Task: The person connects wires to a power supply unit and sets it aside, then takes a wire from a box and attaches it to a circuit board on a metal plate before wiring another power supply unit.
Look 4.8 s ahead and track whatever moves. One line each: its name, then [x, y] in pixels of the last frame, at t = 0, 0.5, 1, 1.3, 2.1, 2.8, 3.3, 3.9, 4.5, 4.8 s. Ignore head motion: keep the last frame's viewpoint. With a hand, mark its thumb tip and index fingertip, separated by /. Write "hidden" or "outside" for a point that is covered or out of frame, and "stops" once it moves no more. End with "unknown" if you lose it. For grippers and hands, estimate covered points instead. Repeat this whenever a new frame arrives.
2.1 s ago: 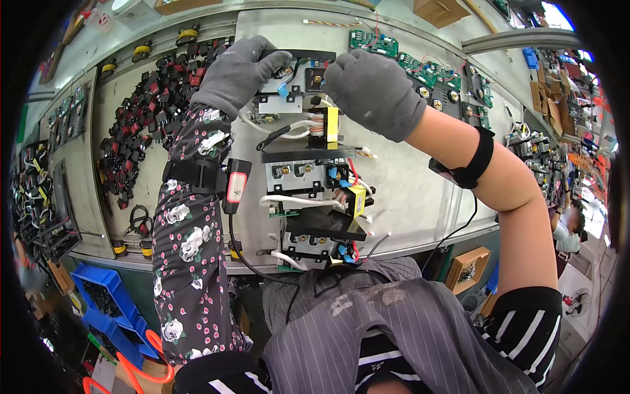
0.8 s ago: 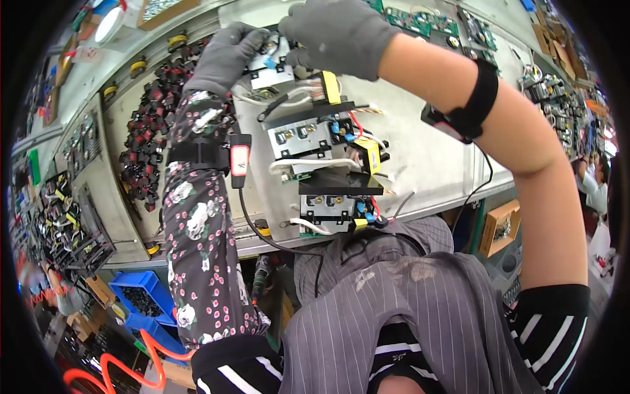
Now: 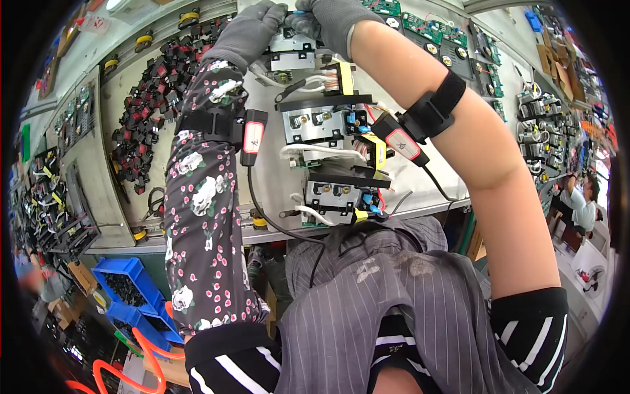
power supply unit with yellow transformer: [300, 59] [301, 60] [303, 56] [303, 59] [304, 63] [311, 62] [287, 61] [277, 73] [278, 68] [274, 69]
twisted red, yellow and black wire: outside outside outside outside outside outside outside outside outside [301, 10]
left hand: [280, 8]/[275, 16] [277, 9]/[269, 7] [284, 6]/[277, 15] [287, 6]/[280, 13] [283, 14]/[275, 14] [299, 10]/[295, 3] [284, 12]/[268, 17] [246, 14]/[238, 23] [257, 10]/[246, 20] [258, 11]/[244, 18]
right hand: [303, 27]/[303, 25] [326, 23]/[330, 18] [322, 18]/[326, 21] [336, 28]/[339, 32] [317, 43]/[330, 49] [409, 108]/[401, 114] [378, 66]/[377, 57] [324, 79]/[323, 72] outside outside

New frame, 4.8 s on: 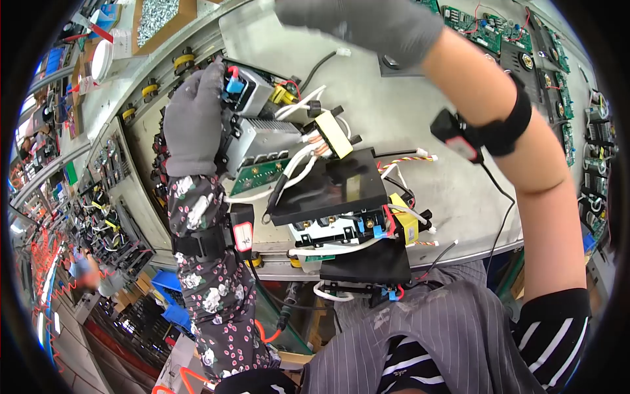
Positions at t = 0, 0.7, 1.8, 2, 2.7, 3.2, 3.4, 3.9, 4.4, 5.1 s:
twisted red, yellow and black wire: [297, 24] [285, 84] hidden hidden [280, 88] hidden hidden hidden [282, 82] hidden
left hand: [219, 71]/[217, 72] [211, 64]/[216, 65] [207, 65]/[208, 60] [208, 66]/[208, 62] [213, 68]/[209, 66] stops
right hand: [287, 5]/[286, 12] [294, 94]/[304, 86] [288, 86]/[300, 82] [287, 83]/[294, 76] [288, 85]/[297, 83] [292, 83]/[296, 82] [296, 92]/[300, 85] [303, 94]/[312, 85] [287, 88]/[298, 83] [285, 89]/[295, 86]

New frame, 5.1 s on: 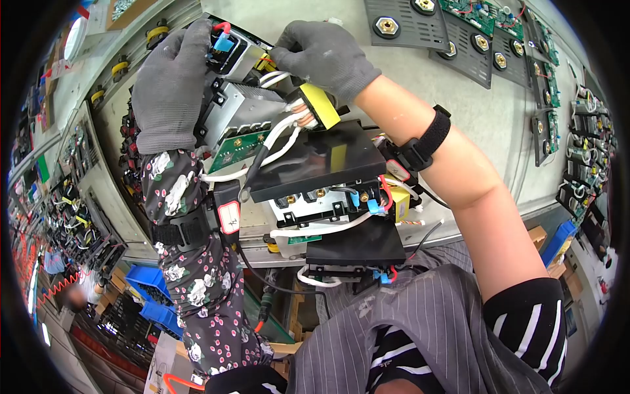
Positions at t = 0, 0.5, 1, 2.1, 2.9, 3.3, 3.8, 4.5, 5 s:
power supply unit with yellow transformer: [244, 100] [250, 97] [252, 99] [253, 100] [254, 104] [254, 103] [257, 102] [258, 103] [262, 106]
twisted red, yellow and black wire: hidden hidden [273, 52] [328, 60] [310, 74] [314, 78] [317, 78] [318, 79] [312, 76]
right hand: [274, 56]/[284, 56] [281, 51]/[282, 51] [282, 55]/[290, 50] [288, 49]/[289, 45] [298, 51]/[292, 55] [289, 56]/[290, 55] [285, 49]/[289, 52] [285, 49]/[288, 51] [282, 35]/[296, 43]

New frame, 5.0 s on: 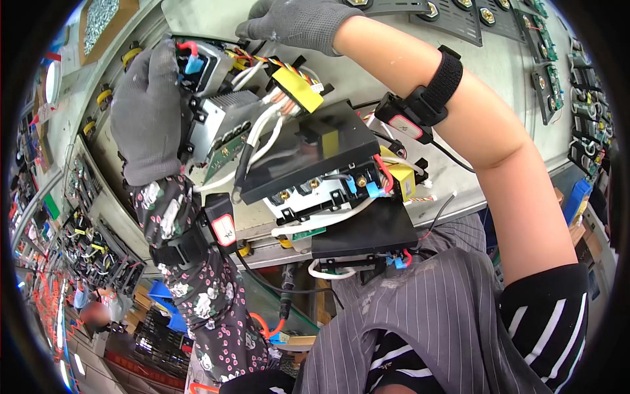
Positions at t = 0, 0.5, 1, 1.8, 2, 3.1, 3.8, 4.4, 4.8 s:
power supply unit with yellow transformer: [226, 110] [232, 104] [227, 70] [217, 60] [252, 36] [226, 36] stops
power supply unit with yellow transformer: [321, 177] [321, 177] [321, 177] [321, 177] [291, 150] [270, 121] [232, 152] stops
power supply unit with yellow transformer: [362, 241] [362, 241] [362, 241] [348, 240] [314, 241] [316, 207] [277, 249] stops
dark metal plate with green circuit board: [456, 0] [456, 0] [456, 0] [456, 0] [456, 0] [456, 0] [456, 0] [456, 0] outside
dark metal plate with green circuit board: [501, 11] [501, 11] [501, 11] [501, 11] [501, 11] [501, 11] [501, 11] [474, 1] [501, 31]
large grey work pallet: [443, 172] [443, 172] [443, 172] [443, 172] [443, 172] [435, 119] [427, 117] [445, 113] [445, 113]
left hand: [162, 48]/[164, 52] [169, 49]/[169, 57] outside [181, 70]/[148, 54] [220, 45]/[184, 27] [312, 227]/[235, 201] [383, 49]/outside [372, 25]/[365, 6] [386, 22]/[385, 11]
right hand: [240, 32]/[260, 36] [249, 50]/[236, 49] [260, 15]/[258, 11] [402, 198]/[380, 200] [383, 168]/[351, 176] [445, 179]/[470, 133] [464, 187]/[469, 155] [493, 15]/[491, 12] [506, 51]/[496, 34]

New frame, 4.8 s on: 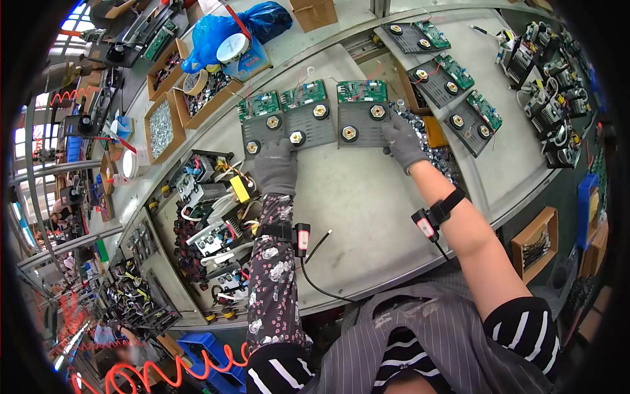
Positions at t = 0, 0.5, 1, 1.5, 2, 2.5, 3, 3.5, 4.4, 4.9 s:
dark metal plate with green circuit board: [262, 124] [268, 138] stops
dark metal plate with green circuit board: [363, 112] [358, 101] [354, 95] stops
black wire with white connectors: hidden hidden hidden hidden hidden [550, 266] [565, 270] [559, 273] [471, 194] [335, 176]
bunch of black wires with white connectors: hidden hidden hidden hidden hidden [543, 266] [557, 271] [551, 272] [450, 197] [303, 210]
left hand: [291, 152]/[288, 146] [300, 158]/[296, 155] [369, 202]/[374, 192] [409, 221]/[415, 214] [431, 226]/[435, 218] [429, 225]/[433, 219] [441, 225]/[444, 218] [447, 225]/[450, 218] [446, 232]/[444, 227] [325, 218]/[336, 212]
right hand: [384, 123]/[380, 110] [382, 111]/[381, 104] [551, 250]/[549, 252] [532, 261]/[526, 268] [530, 255]/[527, 264] [547, 265]/[543, 265] [555, 276]/[552, 273] [553, 275]/[548, 276] [469, 225]/[459, 225] [338, 219]/[333, 214]

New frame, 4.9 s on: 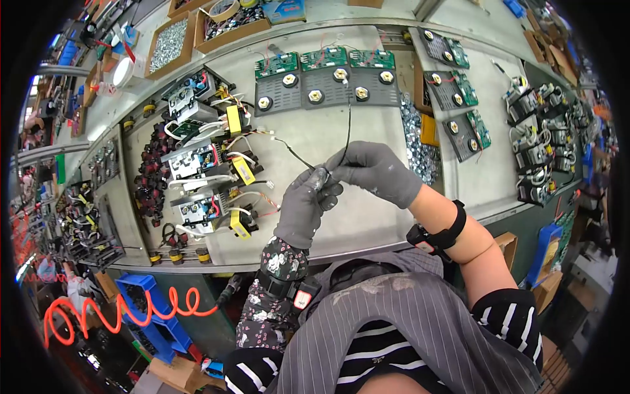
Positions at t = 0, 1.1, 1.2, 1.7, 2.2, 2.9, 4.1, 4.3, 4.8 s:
black wire with white connectors: [348, 128] [290, 37] [287, 39] stops
bunch of black wires with white connectors: [297, 156] [272, 120] [272, 120] [268, 121] [279, 118] [337, 94] [325, 44] [319, 48] [345, 95]
left hand: [319, 170]/[329, 169] [292, 124]/[301, 122] [292, 124]/[302, 122] [284, 128]/[297, 123] [300, 132]/[312, 129] [308, 135]/[337, 145] [339, 115]/[332, 100] [335, 111]/[332, 104] [337, 107]/[334, 106]
right hand: [338, 170]/[333, 165] [283, 67]/[288, 63] [281, 67]/[286, 65] [284, 66]/[289, 65] [319, 123]/[313, 117] [325, 128]/[324, 133] [336, 60]/[337, 58] [338, 64]/[342, 62] [340, 62]/[343, 61]

